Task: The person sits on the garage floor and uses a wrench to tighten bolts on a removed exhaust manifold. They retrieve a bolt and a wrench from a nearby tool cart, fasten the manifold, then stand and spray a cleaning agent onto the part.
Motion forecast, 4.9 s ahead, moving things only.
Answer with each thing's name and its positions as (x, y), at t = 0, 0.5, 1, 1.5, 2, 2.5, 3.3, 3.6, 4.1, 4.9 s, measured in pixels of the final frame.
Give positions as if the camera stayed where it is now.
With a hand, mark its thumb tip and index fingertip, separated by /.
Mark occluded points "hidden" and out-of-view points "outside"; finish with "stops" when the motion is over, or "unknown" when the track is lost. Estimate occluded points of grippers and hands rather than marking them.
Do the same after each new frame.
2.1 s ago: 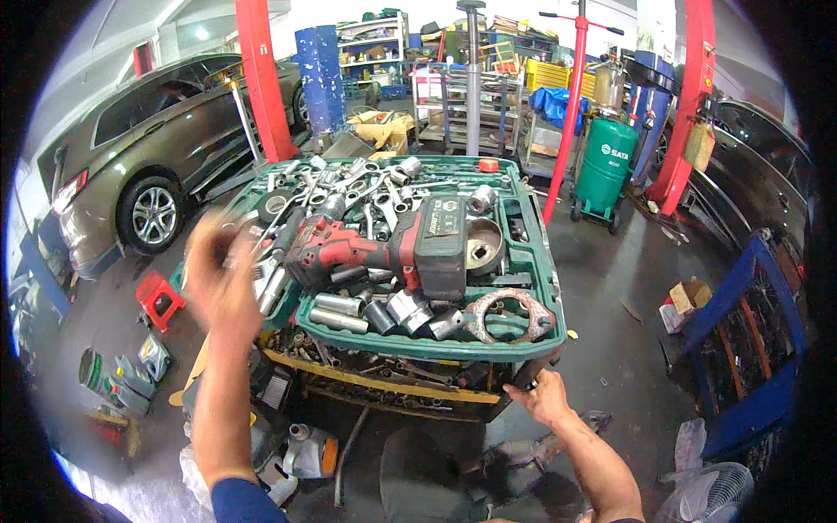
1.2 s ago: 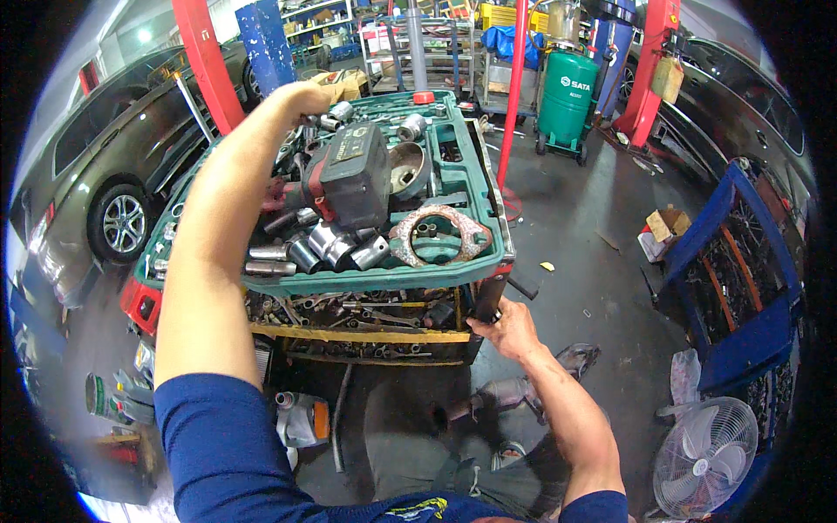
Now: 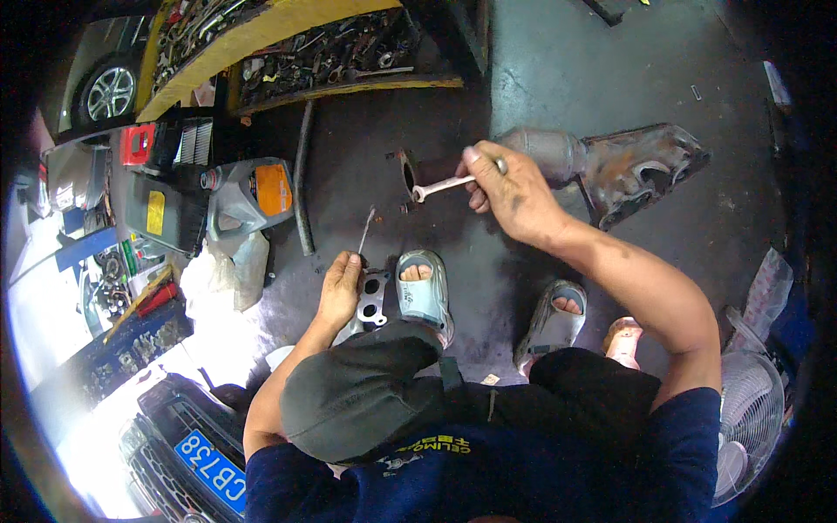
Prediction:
silver combination wrench: (458, 180) (439, 233) (436, 228) (420, 247) (413, 241) (409, 242) (406, 241) (403, 227) (419, 220) (423, 213)
silver combination wrench: (362, 245) (378, 249) (385, 251) (384, 253) (390, 251) (401, 254) (382, 222) (386, 197) (401, 176) (405, 222)
left hand: (354, 253)/(362, 269) (373, 260)/(380, 276) (377, 263)/(384, 279) (380, 263)/(386, 278) (387, 256)/(395, 278) (396, 247)/(410, 261) (382, 231)/(377, 222) (386, 209)/(381, 197) (384, 198)/(390, 180) (407, 237)/(406, 234)
right hand: (470, 147)/(468, 179) (448, 267)/(451, 253) (440, 259)/(447, 249) (434, 285)/(431, 272) (414, 277)/(420, 266) (415, 275)/(417, 266) (411, 278)/(412, 270) (412, 262)/(411, 258) (422, 275)/(426, 263) (416, 275)/(426, 262)

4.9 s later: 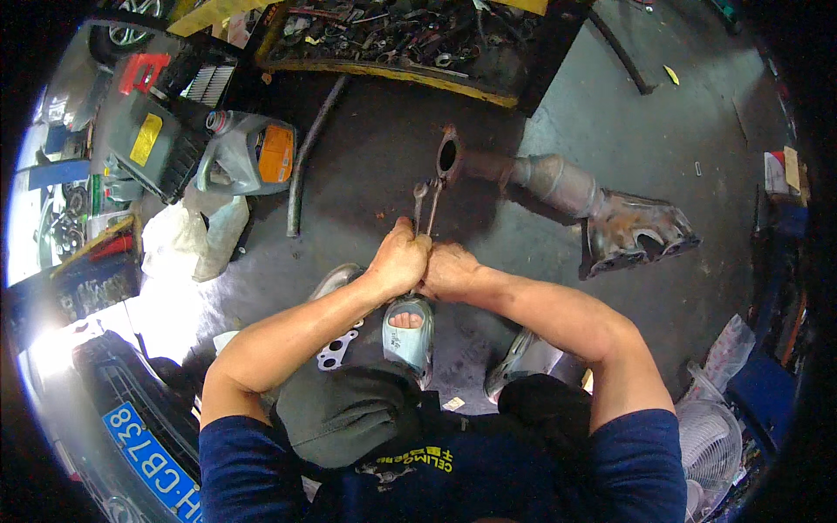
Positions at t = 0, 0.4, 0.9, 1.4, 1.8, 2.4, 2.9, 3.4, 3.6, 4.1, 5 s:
rusty exhaust manifold with catalytic converter: (565, 184) (565, 184) (565, 184) (565, 184) (565, 184) (565, 184) (565, 184) (552, 193) (547, 193) (547, 193) (564, 197)
silver combination wrench: (430, 220) (428, 215) (427, 224) (426, 235) (425, 247) (423, 267) (437, 267) (438, 265) (431, 257) (446, 230) (426, 271)
silver combination wrench: (417, 222) (429, 225) (432, 225) (434, 232) (451, 242) (469, 252) (450, 250) (448, 247) (448, 247) (434, 252) (409, 249)
left hand: (419, 238)/(414, 235) (442, 237)/(442, 242) (442, 231)/(434, 217) (451, 251)/(437, 227) (459, 260)/(449, 246) (464, 247)/(450, 231) (451, 253)/(450, 230) (449, 253)/(458, 236) (453, 245)/(448, 227) (438, 239)/(424, 234) (552, 204)/(549, 173)
right hand: (411, 281)/(421, 270) (413, 285)/(418, 282) (404, 276)/(405, 269) (422, 258)/(412, 263) (436, 276)/(420, 268) (434, 297)/(424, 282) (428, 283)/(429, 276) (421, 274)/(430, 270) (421, 276)/(419, 269) (445, 245)/(424, 252) (430, 253)/(411, 281)

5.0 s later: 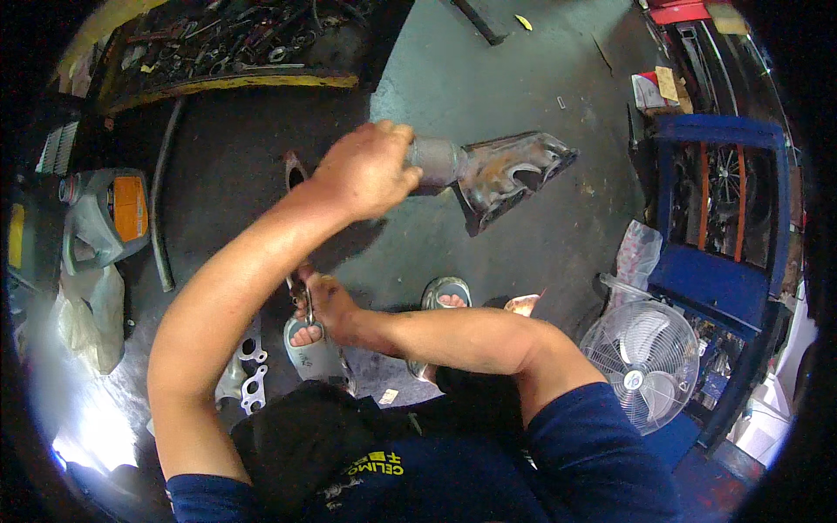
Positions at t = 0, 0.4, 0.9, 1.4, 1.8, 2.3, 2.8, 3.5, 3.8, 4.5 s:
rusty exhaust manifold with catalytic converter: (425, 162) (417, 162) (417, 162) (426, 165) (428, 165) (468, 198) (470, 203) (476, 204) (479, 207) (445, 186)
silver combination wrench: (306, 281) (304, 264) (321, 272) (501, 174) (496, 210) (510, 265) (481, 150) (507, 169) (507, 161) (531, 256)
left hand: (414, 173)/(404, 142) (260, 161)/(255, 159) (251, 202)/(254, 207) (377, 253)/(366, 250) (351, 173)/(332, 161) (432, 162)/(428, 137) (438, 131)/(431, 141) (455, 150)/(440, 147) (456, 145)/(433, 141) (399, 108)/(391, 108)
right hand: (303, 261)/(295, 296) (294, 268)/(292, 295) (309, 285)/(315, 301) (499, 189)/(513, 185) (493, 225)/(508, 220) (507, 275)/(519, 272) (498, 159)/(511, 155) (532, 184)/(544, 177) (521, 166)/(532, 150) (529, 265)/(538, 263)

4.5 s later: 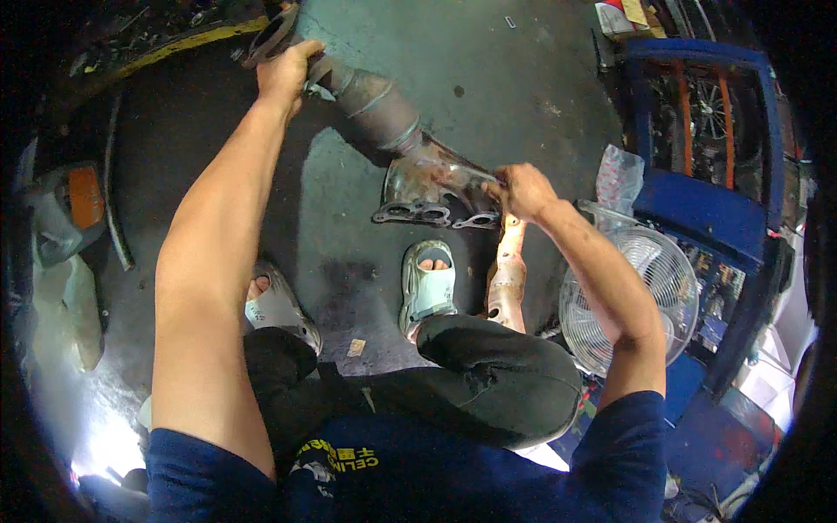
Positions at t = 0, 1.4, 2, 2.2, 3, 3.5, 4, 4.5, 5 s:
rusty exhaust manifold with catalytic converter: (382, 112) (353, 122) (340, 120) (335, 120) (330, 122) (330, 121) (330, 119) (331, 122) (337, 126)
silver combination wrench: (487, 177) (564, 127) (427, 111) (344, 72) (239, 73) (240, 71) (251, 67) (251, 67) (264, 71)
left hand: (318, 40)/(311, 43) (289, 68)/(269, 72) (286, 78)/(283, 91) (284, 76)/(283, 84) (286, 72)/(284, 80) (291, 80)/(286, 83) (287, 83)/(286, 89) (285, 82)/(284, 84) (300, 72)/(286, 71)
right hand: (484, 185)/(497, 185) (567, 152)/(580, 157) (430, 122)/(453, 119) (354, 67)/(372, 64) (248, 66)/(259, 56) (257, 83)/(227, 46) (259, 82)/(238, 38) (259, 77)/(242, 46) (288, 66)/(267, 51)

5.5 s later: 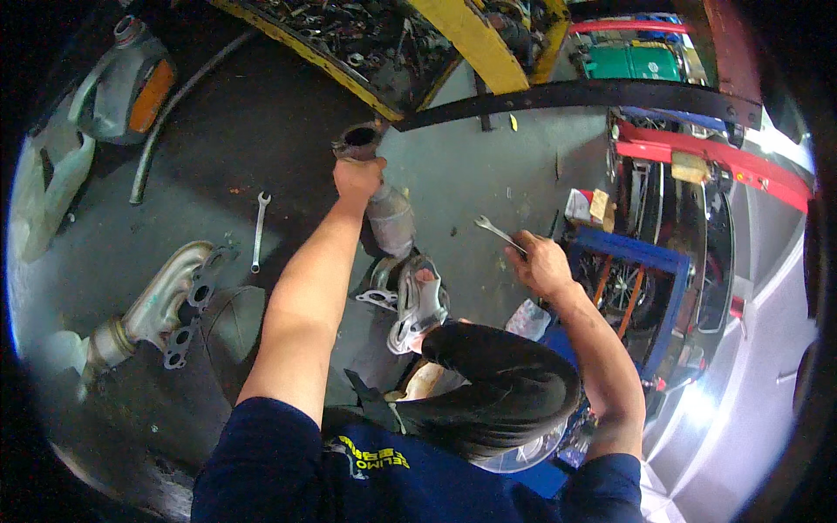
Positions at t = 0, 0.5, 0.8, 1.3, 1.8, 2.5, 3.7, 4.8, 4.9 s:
rusty exhaust manifold with catalytic converter: (391, 222) (373, 261) (369, 261) (371, 262) (369, 259) stops
silver combination wrench: (509, 239) (509, 259) (475, 246) (481, 309) (452, 288) (334, 207) (324, 204) (335, 206) (335, 209)
left hand: (381, 165)/(370, 167) (352, 209)/(344, 209) (344, 212)/(340, 213) (344, 207)/(338, 205) (345, 210)/(338, 207) (342, 205)/(327, 200) (327, 207)/(316, 195) (343, 215)/(323, 198) (343, 216)/(324, 199)
right hand: (511, 250)/(517, 243) (512, 271)/(520, 264) (476, 257)/(480, 245) (476, 325)/(481, 317) (451, 300)/(458, 299) (354, 209)/(344, 197) (322, 225)/(322, 167) (351, 202)/(354, 188) (352, 206)/(356, 194)

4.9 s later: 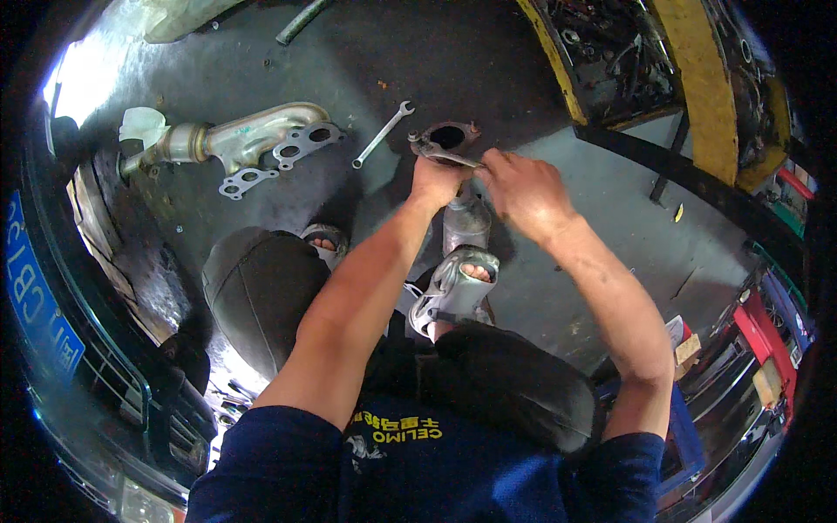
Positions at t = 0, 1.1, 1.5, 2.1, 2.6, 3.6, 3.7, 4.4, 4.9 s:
rusty exhaust manifold with catalytic converter: (466, 225) (466, 225) (467, 225) (456, 242) (471, 230) (465, 231) stops
silver combination wrench: (464, 161) (457, 133) (453, 134) (442, 160) (425, 169) (477, 210) (479, 207) (459, 169) (445, 168)
silver combination wrench: (382, 135) (382, 135) (382, 135) (382, 135) (382, 135) (387, 128) (387, 126) (368, 158) (395, 168)
left hand: (471, 174)/(464, 147) (473, 172)/(460, 149) (472, 172)/(461, 147) (463, 146)/(464, 133) (442, 156)/(454, 149) (382, 151)/(371, 136) (379, 146)/(370, 133) (355, 175)/(355, 153) (374, 190)/(375, 157)
right hand: (483, 170)/(494, 162) (472, 137)/(474, 107) (470, 140)/(475, 109) (466, 194)/(461, 143) (421, 223)/(435, 188) (479, 248)/(483, 217) (481, 245)/(484, 215) (481, 189)/(467, 167) (465, 185)/(448, 165)

